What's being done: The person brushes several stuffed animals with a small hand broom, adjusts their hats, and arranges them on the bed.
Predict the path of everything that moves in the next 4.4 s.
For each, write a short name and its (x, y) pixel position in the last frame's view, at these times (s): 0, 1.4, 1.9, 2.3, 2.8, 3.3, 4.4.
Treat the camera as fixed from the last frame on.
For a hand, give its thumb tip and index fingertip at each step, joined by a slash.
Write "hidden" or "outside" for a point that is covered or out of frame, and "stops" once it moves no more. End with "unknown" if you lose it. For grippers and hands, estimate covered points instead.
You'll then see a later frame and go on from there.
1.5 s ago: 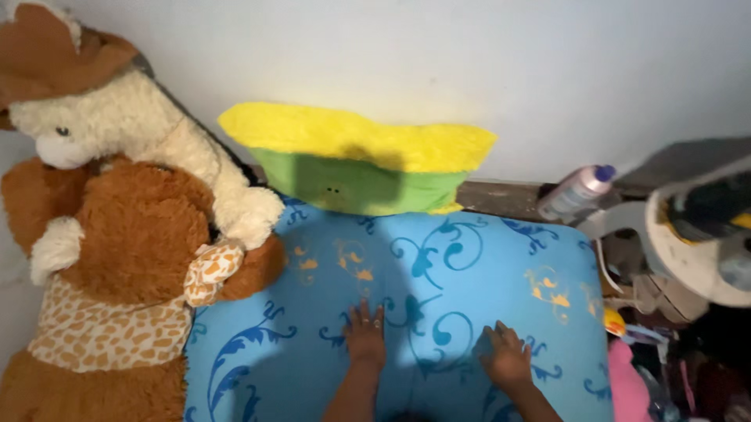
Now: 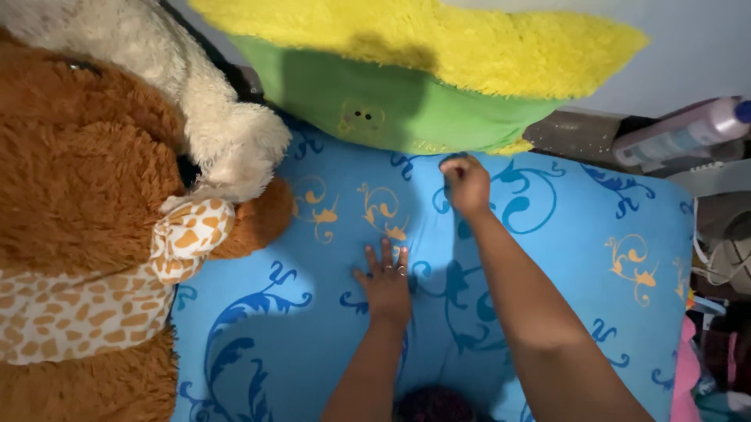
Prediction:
left hand: (396, 284)/(402, 248) (397, 272)/(401, 240) (403, 289)/(405, 262) (550, 387)/(540, 371) outside outside outside
right hand: (447, 169)/(446, 168) (517, 283)/(511, 291) outside outside outside outside outside

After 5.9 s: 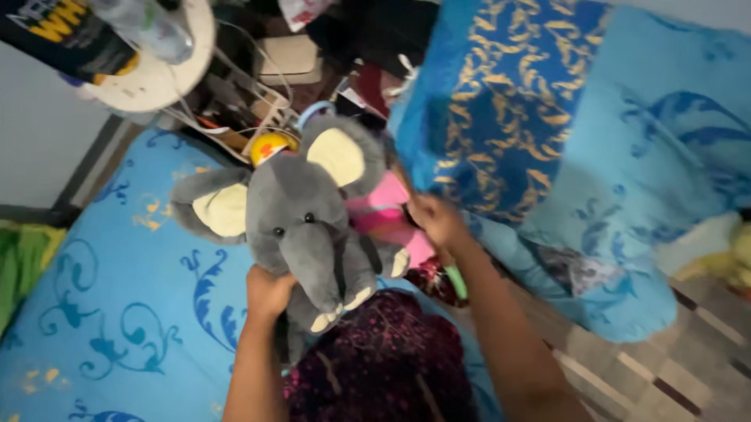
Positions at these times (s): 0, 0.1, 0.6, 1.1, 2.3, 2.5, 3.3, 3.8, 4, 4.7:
gray plush elephant: (307, 234) (306, 244) (314, 242) (312, 230) (294, 211) (291, 206) (271, 220) (308, 219) (307, 211) (128, 164)
stick hand broom with green handle: (420, 217) (432, 217) (434, 214) (395, 227) (426, 125) (347, 180) (433, 141) (353, 139) (356, 126) (426, 215)
left hand: (303, 271)/(292, 260) (298, 271)/(285, 266) (308, 256)/(286, 253) (306, 248)/(282, 240) (261, 283)/(220, 261) (262, 288)/(222, 267) (244, 286)/(199, 266) (269, 293)/(237, 252) (271, 288)/(266, 247) (122, 238)/(39, 228)
right hand: (411, 210)/(410, 206) (434, 247)/(433, 238) (447, 273)/(442, 259) (447, 271)/(436, 253) (447, 243)/(449, 227) (416, 271)/(422, 244) (444, 246)/(449, 226) (390, 243)/(380, 239) (399, 235)/(380, 215) (506, 314)/(511, 278)

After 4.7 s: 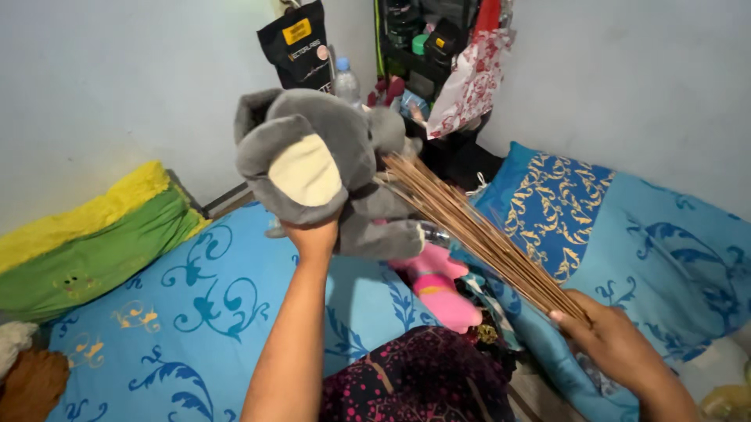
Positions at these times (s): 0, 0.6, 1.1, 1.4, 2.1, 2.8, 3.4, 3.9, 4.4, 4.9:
gray plush elephant: (331, 173) (336, 158) (315, 175) (305, 186) (330, 190) (365, 248) (379, 273) (367, 274) (370, 277) (336, 260)
stick hand broom with green handle: (493, 246) (444, 268) (496, 207) (516, 216) (432, 253) (491, 187) (367, 282) (397, 263) (421, 232) (446, 267)
left hand: (341, 192)/(311, 174) (345, 182)/(319, 174) (321, 185)/(296, 185) (301, 194)/(299, 194) (293, 208)/(314, 187) (369, 252)/(378, 238) (366, 277)/(367, 256) (337, 270)/(342, 246) (351, 282)/(358, 263) (317, 267)/(320, 247)
right hand: (543, 317)/(547, 302) (527, 337)/(527, 343) (539, 294)/(545, 281) (532, 286)/(536, 282) (471, 306)/(478, 290) (500, 258)/(490, 261) (441, 325)/(442, 310) (475, 305)/(473, 290) (469, 304)/(460, 297) (449, 278)/(455, 253)

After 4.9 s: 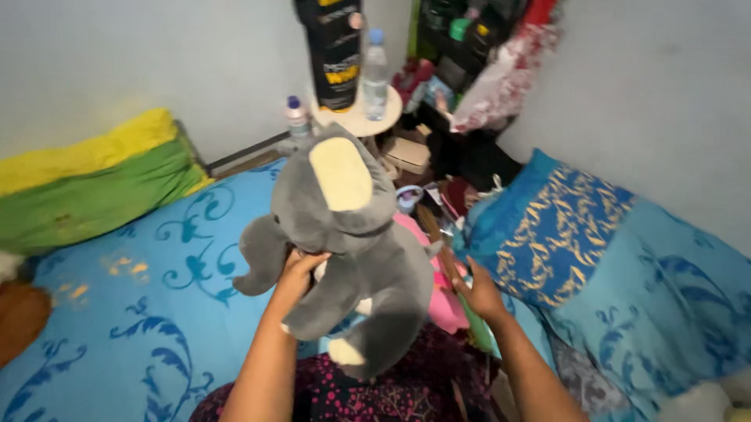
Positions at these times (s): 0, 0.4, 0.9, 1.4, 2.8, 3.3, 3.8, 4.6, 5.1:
gray plush elephant: (346, 249) (283, 252) (211, 329) (52, 198) (2, 211) (5, 224) (5, 224) (5, 224) hidden
left hand: (323, 250)/(330, 230) (270, 272)/(266, 256) (135, 353)/(120, 342) (111, 362)/(92, 358) (140, 364)/(101, 360) (126, 344)/(88, 345) (174, 269)/(134, 257) (473, 299)/(447, 248) (625, 382)/(608, 320)
right hand: (454, 281)/(464, 257) (297, 299)/(300, 250) (186, 341)/(183, 320) outside outside (52, 312)/(61, 275) (183, 280)/(189, 256) (504, 306)/(508, 289) (646, 417)/(645, 406)

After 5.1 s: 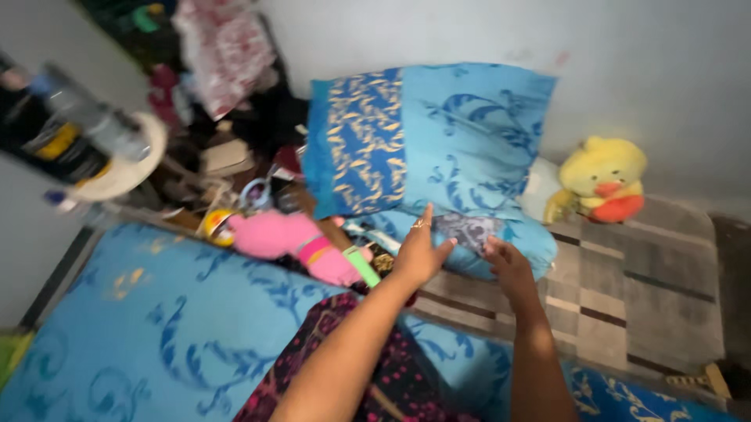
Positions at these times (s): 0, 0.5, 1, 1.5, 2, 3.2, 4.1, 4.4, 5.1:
stick hand broom with green handle: (343, 244) (343, 244) (343, 244) (343, 244) (343, 244) (333, 209) (340, 218) (319, 218) (276, 212)
yellow plush duck with heart: (602, 181) (602, 181) (617, 180) (583, 214) (538, 162) (268, 256) (274, 257) (270, 261) (169, 334)
left hand: (454, 242)/(424, 204) (492, 223)/(472, 198) (441, 228)/(424, 214) (403, 238)/(387, 231) (435, 216)/(406, 172) (280, 249)/(244, 249) (284, 240)/(257, 242) (288, 244)/(241, 245) (181, 341)/(139, 350)
right hand: (490, 249)/(490, 240) (548, 205)/(554, 199) (576, 166)/(589, 157) (558, 217)/(558, 207) (529, 175)/(513, 173) (365, 251)/(358, 234) (377, 262)/(377, 236) (365, 261)/(365, 237) (342, 255)/(333, 223)

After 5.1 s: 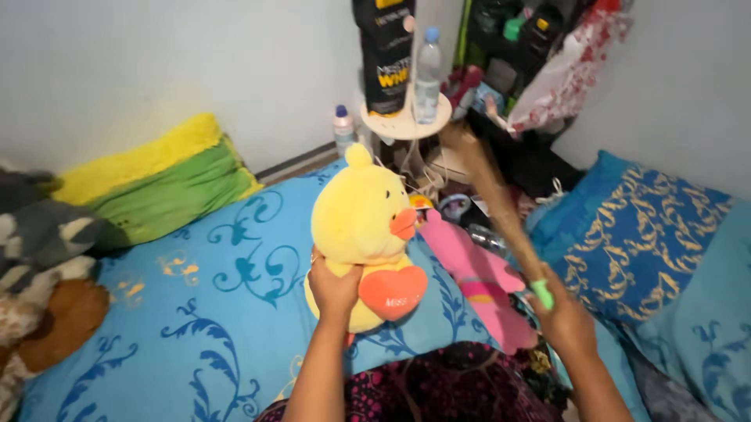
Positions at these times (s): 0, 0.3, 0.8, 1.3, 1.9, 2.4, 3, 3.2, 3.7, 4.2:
stick hand broom with green handle: (505, 217) (458, 210) (502, 172) (390, 244) (503, 167) (418, 195) (467, 174) (449, 167) (397, 250) (426, 197)
yellow plush duck with heart: (364, 244) (359, 230) (327, 231) (318, 239) (327, 243) (338, 244) (353, 260) (359, 260) (292, 247) (279, 253)
left hand: (361, 257)/(332, 238) (351, 252)/(319, 231) (322, 268)/(290, 242) (309, 262)/(289, 241) (321, 272)/(295, 248) (332, 279)/(298, 254) (362, 302)/(322, 269) (348, 292)/(314, 268) (294, 270)/(245, 268) (273, 275)/(249, 261)
right hand: (525, 301)/(539, 266) (487, 306)/(503, 268) (489, 312)/(514, 274) (477, 331)/(488, 289) (482, 306)/(507, 268) (460, 312)/(476, 282) (419, 282)/(425, 268) (412, 284)/(427, 264) (461, 353)/(471, 317) (467, 306)/(479, 294)

